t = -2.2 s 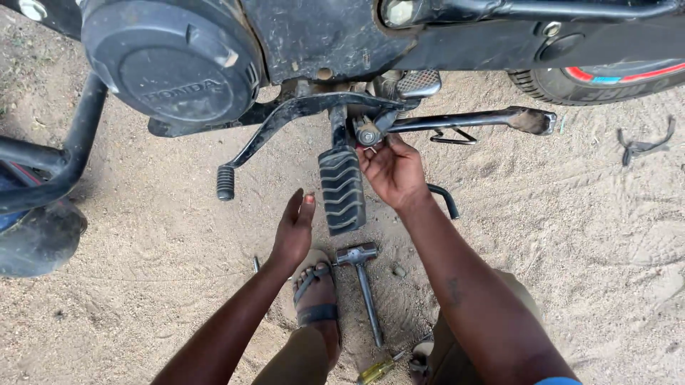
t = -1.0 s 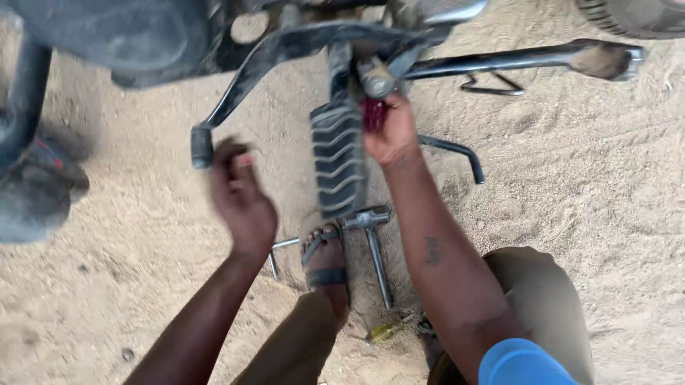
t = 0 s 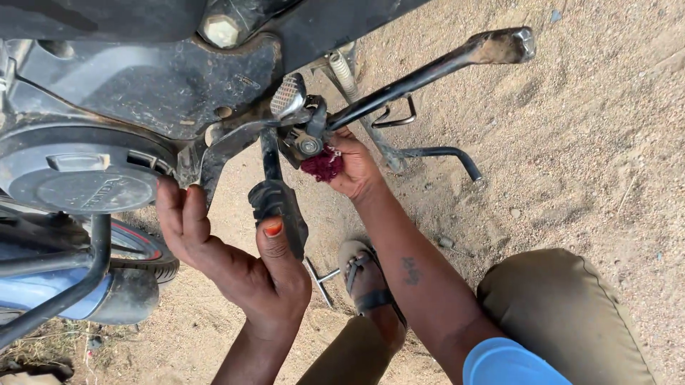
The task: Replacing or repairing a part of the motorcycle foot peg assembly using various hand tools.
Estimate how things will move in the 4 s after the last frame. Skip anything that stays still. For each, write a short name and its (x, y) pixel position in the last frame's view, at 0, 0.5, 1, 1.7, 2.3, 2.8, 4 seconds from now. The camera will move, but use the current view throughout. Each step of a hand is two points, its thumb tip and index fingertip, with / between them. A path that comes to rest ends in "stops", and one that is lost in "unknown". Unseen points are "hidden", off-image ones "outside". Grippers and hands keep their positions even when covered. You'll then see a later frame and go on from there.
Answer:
maroon and white rag: (322, 165) (334, 162) (311, 172) (342, 180) (303, 214) (281, 208) hidden
steel hammer: (389, 250) (389, 250) (389, 250) (389, 250) (389, 250) (389, 250) (401, 265)
T-handle socket wrench: (330, 275) (330, 275) (330, 275) (330, 275) (330, 275) (330, 275) (349, 271)
left hand: (270, 221)/(193, 194) (267, 230)/(188, 200) (267, 228)/(195, 206) (223, 268)/(209, 232) (297, 221)/(288, 219) (274, 206)/(280, 200) (330, 286)/(330, 284)
right hand: (327, 135)/(322, 123) (321, 136)/(315, 139) (321, 141)/(315, 127) (335, 148)/(320, 138) (325, 218)/(312, 216) (309, 200)/(269, 229) (396, 239)/(390, 228)

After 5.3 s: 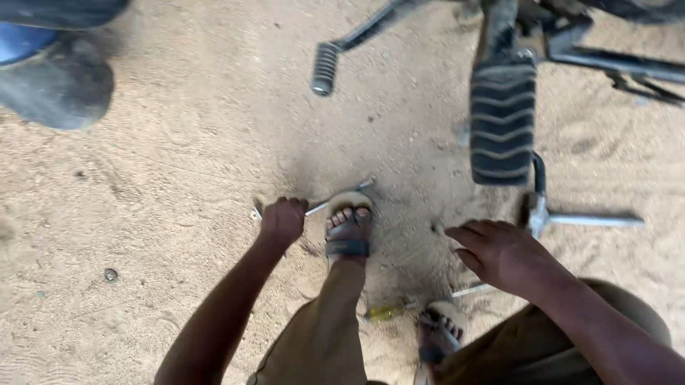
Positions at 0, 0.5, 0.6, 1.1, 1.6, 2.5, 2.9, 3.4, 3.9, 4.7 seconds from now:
maroon and white rag: hidden hidden hidden (355, 214) (307, 200) (302, 167) (322, 157) (348, 144) (617, 278) outside
T-handle socket wrench: (317, 207) (315, 210) (307, 212) (331, 162) (394, 195) (445, 204) (425, 225) (442, 240) (596, 277) (633, 187)
left hand: (298, 216)/(299, 212) (301, 212)/(299, 206) (297, 230)/(289, 206) (353, 177)/(356, 174) (291, 176)/(307, 181) (279, 135)/(298, 127) (348, 155)/(345, 146) (340, 112)/(347, 98) (663, 188)/(624, 212) outside/(671, 163)
right hand: (458, 258)/(442, 230) (452, 241)/(447, 218) (452, 241)/(446, 220) (387, 248)/(402, 197) (470, 213)/(451, 218) (532, 234)/(493, 234) (490, 261)/(476, 252) (516, 296)/(494, 284) outside outside

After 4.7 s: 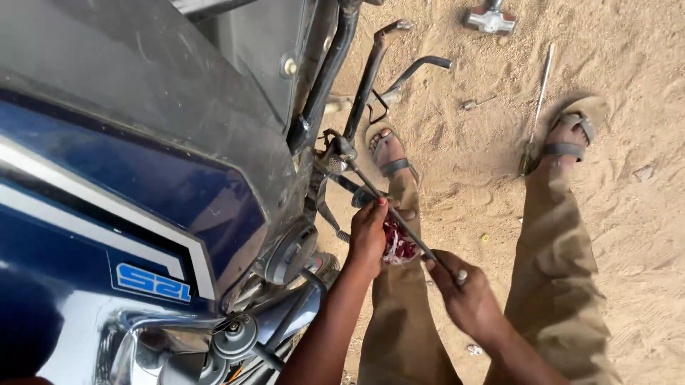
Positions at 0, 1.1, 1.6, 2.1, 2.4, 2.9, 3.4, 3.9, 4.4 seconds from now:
maroon and white rag: (398, 244) hidden hidden (375, 312) (384, 273) (399, 206) (403, 174) (414, 161) hidden
T-handle socket wrench: (399, 219) (401, 206) (419, 204) (386, 238) (389, 206) (399, 173) (409, 143) (395, 119) (390, 141)
left hand: (382, 198)/(395, 200) (444, 268)/(435, 268) (539, 273)/(501, 288) (354, 286)/(365, 276) (375, 243)/(413, 240) (392, 165)/(405, 168) (395, 131)/(403, 136) (439, 196)/(404, 133) (437, 181)/(449, 173)

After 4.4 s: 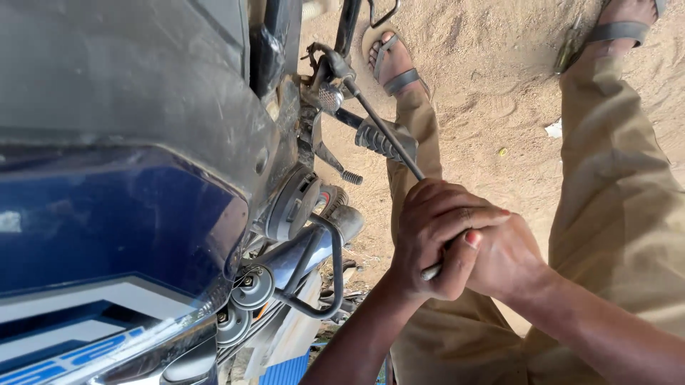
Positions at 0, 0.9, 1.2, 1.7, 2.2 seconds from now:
maroon and white rag: hidden hidden (448, 250) (436, 233) hidden
T-handle socket wrench: (398, 148) (431, 159) (435, 173) (419, 173) (388, 160)
left hand: (480, 236)/(502, 213) (590, 259)/(534, 221) (435, 184)/(412, 164) (431, 180)/(417, 152) (491, 352)/(450, 219)
right hand: (448, 241)/(451, 230) (476, 238)/(459, 225) (473, 235)/(467, 217) (463, 234)/(460, 211) (431, 290)/(437, 267)

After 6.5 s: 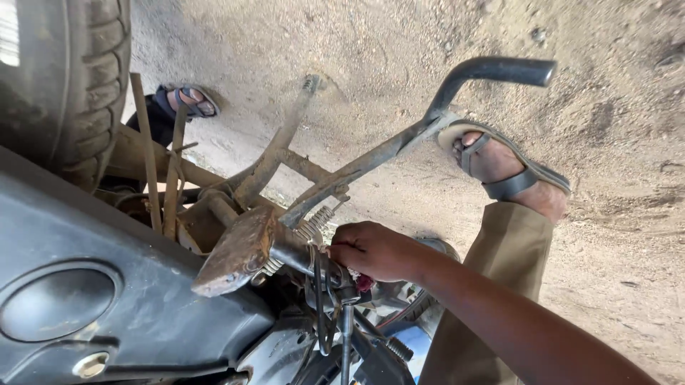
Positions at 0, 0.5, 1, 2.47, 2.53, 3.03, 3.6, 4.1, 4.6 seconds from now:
maroon and white rag: (364, 282) (584, 106) hidden (363, 300) (364, 300) hidden hidden hidden hidden
black motorcycle side stand: (284, 248) (284, 248) (139, 139) hidden hidden outside stops
right hand: (333, 251)/(337, 259) (570, 79)/(573, 80) outside (314, 301)/(325, 271) (311, 299)/(324, 271) unknown

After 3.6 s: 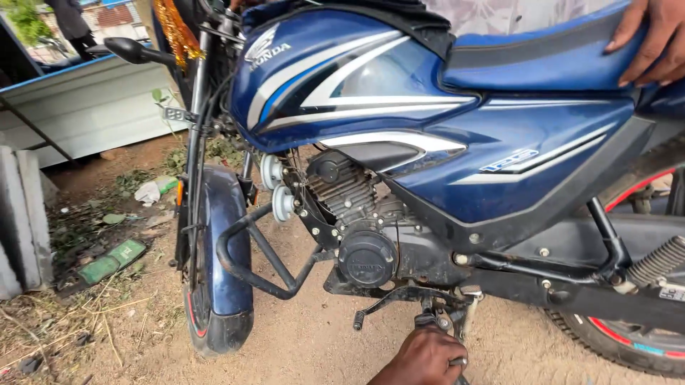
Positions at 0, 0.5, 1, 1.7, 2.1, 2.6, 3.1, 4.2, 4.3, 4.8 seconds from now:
maroon and white rag: hidden hidden hidden (509, 383) (507, 375) (496, 346) (474, 361) hidden hidden hidden
T-handle socket wrench: (458, 366) (460, 365) (462, 365) (467, 369) (467, 362) (472, 362) (451, 350) (424, 377) (423, 375) (443, 370)
black motorcycle side stand: (412, 369) (412, 369) (412, 369) (412, 369) (412, 369) (412, 369) (412, 369) hidden hidden (443, 295)
left hand: (459, 366)/(459, 360) (469, 361)/(456, 368) (468, 365)/(457, 367) (450, 341)/(454, 330) (446, 325)/(448, 326) (442, 326)/(443, 327) (439, 323)/(442, 323) (440, 332)/(445, 331) (441, 334)/(447, 332) (440, 330)/(441, 328)
right hand: (614, 33)/(605, 53) (612, 61)/(622, 83) (641, 52)/(638, 70) (522, 360)/(508, 342) (517, 347)/(504, 343) (505, 340)/(499, 324) (472, 349)/(470, 339) (404, 356)/(412, 354) (405, 356)/(413, 351) (454, 367)/(473, 367)

